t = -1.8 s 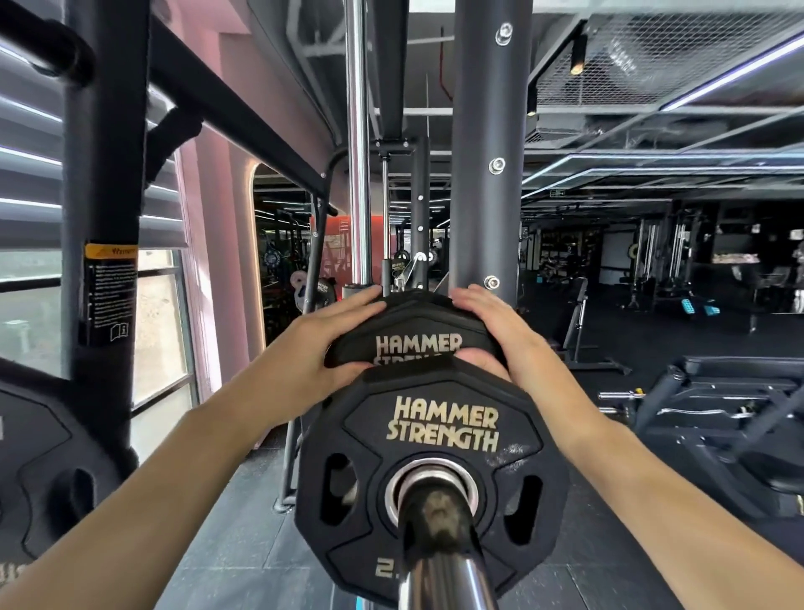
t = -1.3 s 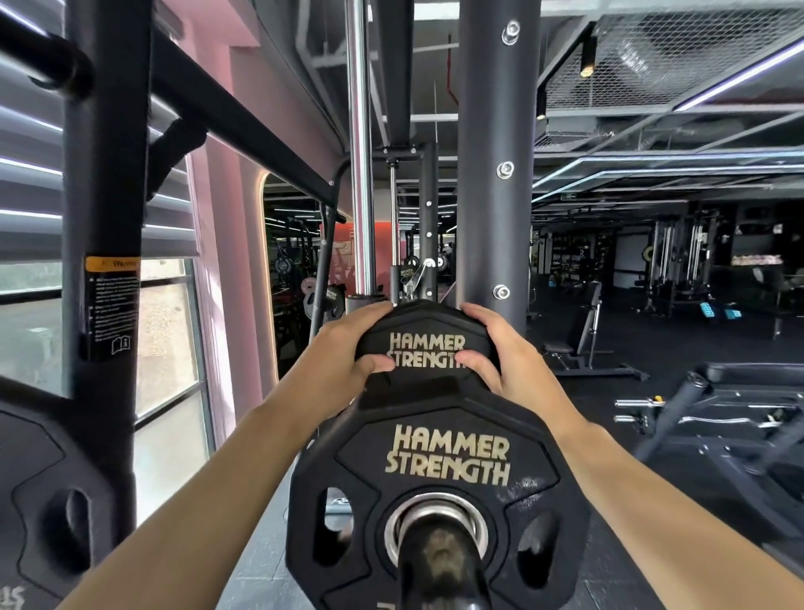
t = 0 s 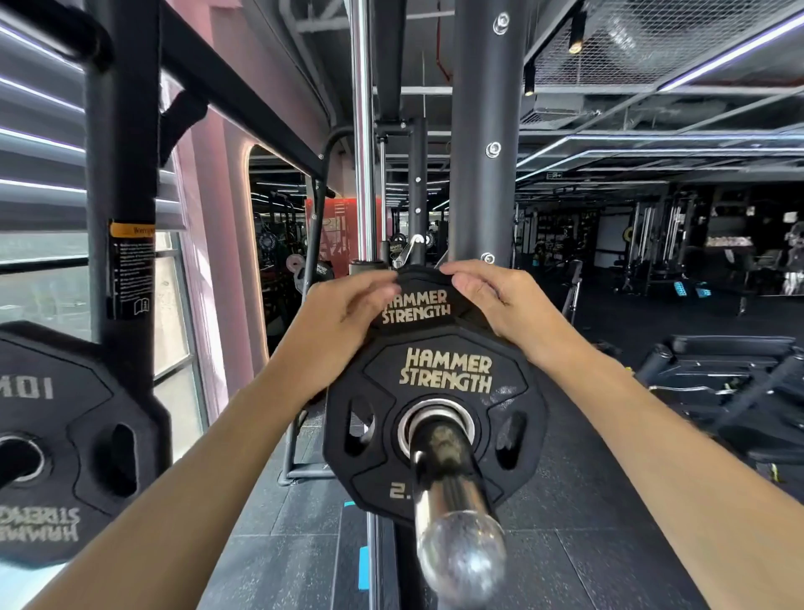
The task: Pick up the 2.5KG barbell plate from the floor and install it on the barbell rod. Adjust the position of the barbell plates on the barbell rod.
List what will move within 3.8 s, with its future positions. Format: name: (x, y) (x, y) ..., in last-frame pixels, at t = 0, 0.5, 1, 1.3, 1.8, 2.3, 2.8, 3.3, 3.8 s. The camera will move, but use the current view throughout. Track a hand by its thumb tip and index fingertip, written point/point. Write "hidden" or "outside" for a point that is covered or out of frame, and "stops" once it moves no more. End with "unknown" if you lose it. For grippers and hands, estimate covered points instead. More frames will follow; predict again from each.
black 2.5 kg weight plate: (436, 425) (430, 417) (423, 378) (420, 364) (421, 364) (422, 364) (430, 370) stops
left hand: (390, 287)/(397, 264) (404, 443)/(410, 312) (397, 397)/(388, 290) (395, 383)/(384, 286) (394, 386)/(385, 290) (401, 376)/(383, 281) (489, 320)/(455, 266) outside/(732, 350) outside/(765, 426)
right hand: (456, 280)/(441, 271) (453, 423)/(453, 300) (431, 402)/(441, 289) (428, 386)/(439, 275) (430, 388)/(432, 279) (435, 384)/(436, 279) (534, 323)/(559, 256) outside outside

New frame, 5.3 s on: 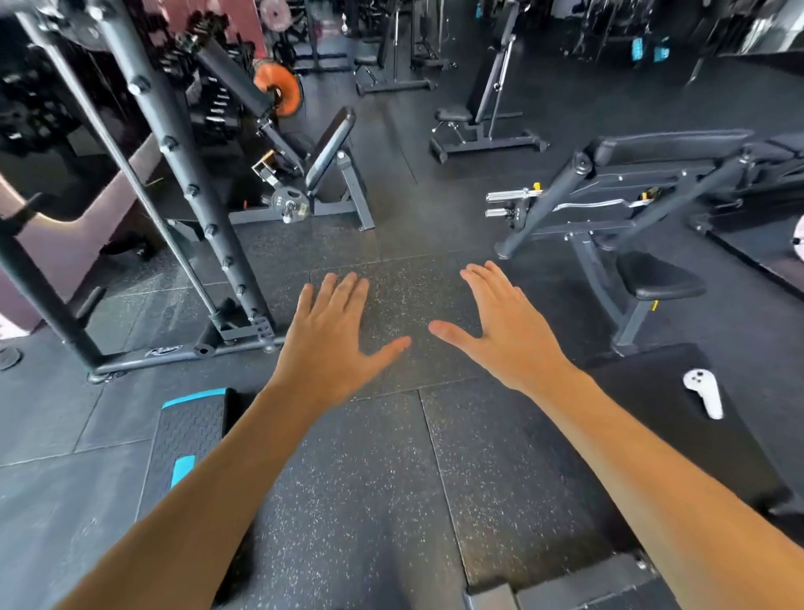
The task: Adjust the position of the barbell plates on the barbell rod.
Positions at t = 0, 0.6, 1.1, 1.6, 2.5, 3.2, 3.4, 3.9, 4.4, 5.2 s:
left hand: (406, 333)/(362, 272) (372, 199)/(343, 175) (356, 135)/(333, 120) (364, 89)/(338, 80) (265, 45)/(234, 46) (201, 9)/(168, 3) outside outside outside outside
right hand: (431, 318)/(462, 267) (388, 189)/(408, 170) (366, 128)/(381, 120) (371, 84)/(377, 76) (265, 38)/(255, 31) (203, 3)/outside outside outside outside outside

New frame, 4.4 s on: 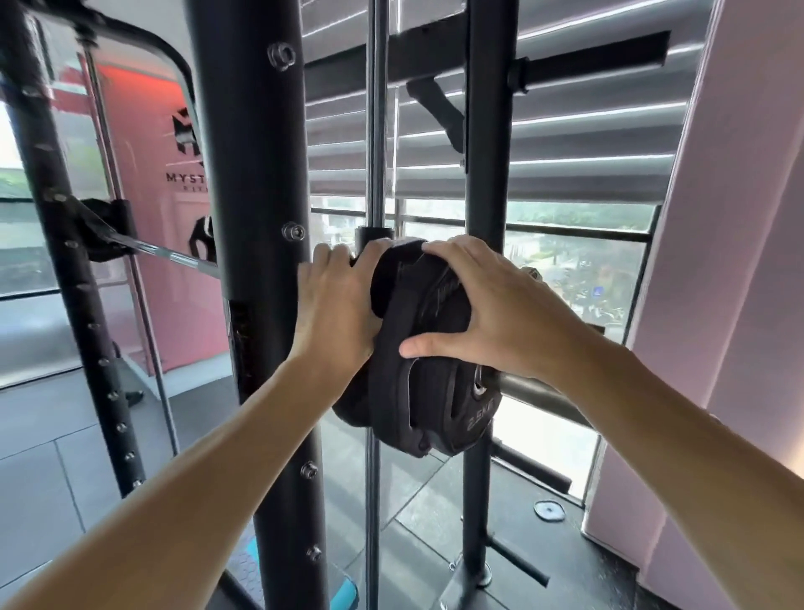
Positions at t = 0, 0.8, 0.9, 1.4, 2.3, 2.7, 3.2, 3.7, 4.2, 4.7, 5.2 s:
black 2.5 kg weight plate: (462, 371) (462, 371) (462, 371) (462, 371) (462, 371) (462, 371) (462, 371) (462, 371) (462, 371) (500, 371) (463, 362)
black 5 kg weight plate: (425, 352) (424, 355) (426, 356) (437, 348) (407, 342) (398, 337) (400, 337) (400, 338) (400, 338) stops
left hand: (390, 295)/(377, 242) (383, 287)/(373, 243) (423, 306)/(415, 247) (424, 356)/(397, 267) (398, 316)/(348, 242) (391, 304)/(364, 239) (401, 296)/(368, 244) (389, 296)/(358, 242) (393, 295)/(365, 250) (521, 340)/(514, 269) (481, 342)/(456, 266)
right hand: (401, 350)/(423, 243) (408, 394)/(445, 238) (409, 393)/(453, 232) (471, 279)/(474, 213) (439, 288)/(417, 229) (431, 285)/(413, 249) (429, 286)/(421, 261) (424, 275)/(398, 232) (424, 276)/(402, 237) (440, 241)/(431, 237) (487, 274)/(457, 255)

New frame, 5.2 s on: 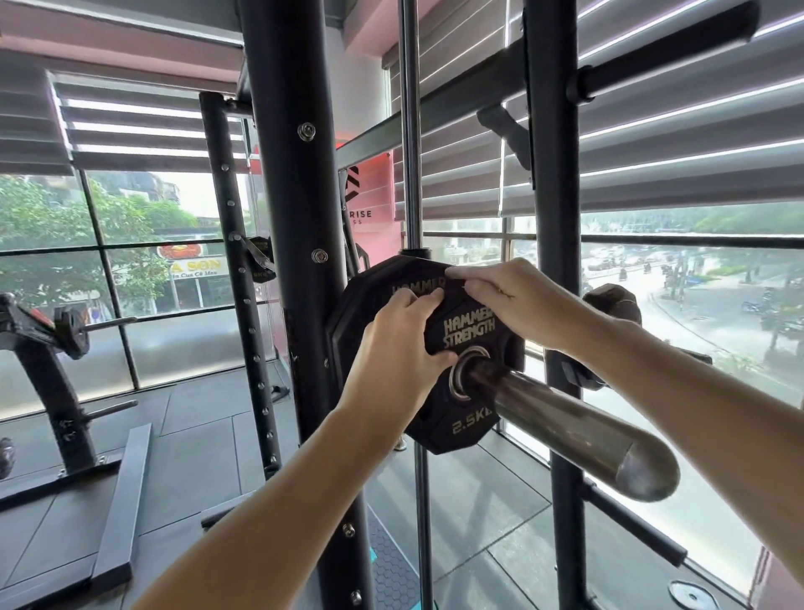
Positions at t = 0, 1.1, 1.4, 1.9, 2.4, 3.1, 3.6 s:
black 2.5 kg weight plate: (462, 372) (428, 355) (429, 356) (426, 356) (427, 354) (414, 354) (414, 354)
left hand: (457, 351)/(436, 281) (418, 330)/(393, 261) (415, 328)/(399, 273) (419, 333)/(385, 263) (416, 332)/(381, 265) (338, 320)/(331, 270) (115, 367)/(140, 295)
right hand: (470, 288)/(448, 271) (436, 326)/(438, 242) (435, 326)/(433, 247) (432, 330)/(431, 254) (434, 331)/(432, 253) (376, 311)/(407, 250) (139, 360)/(255, 292)

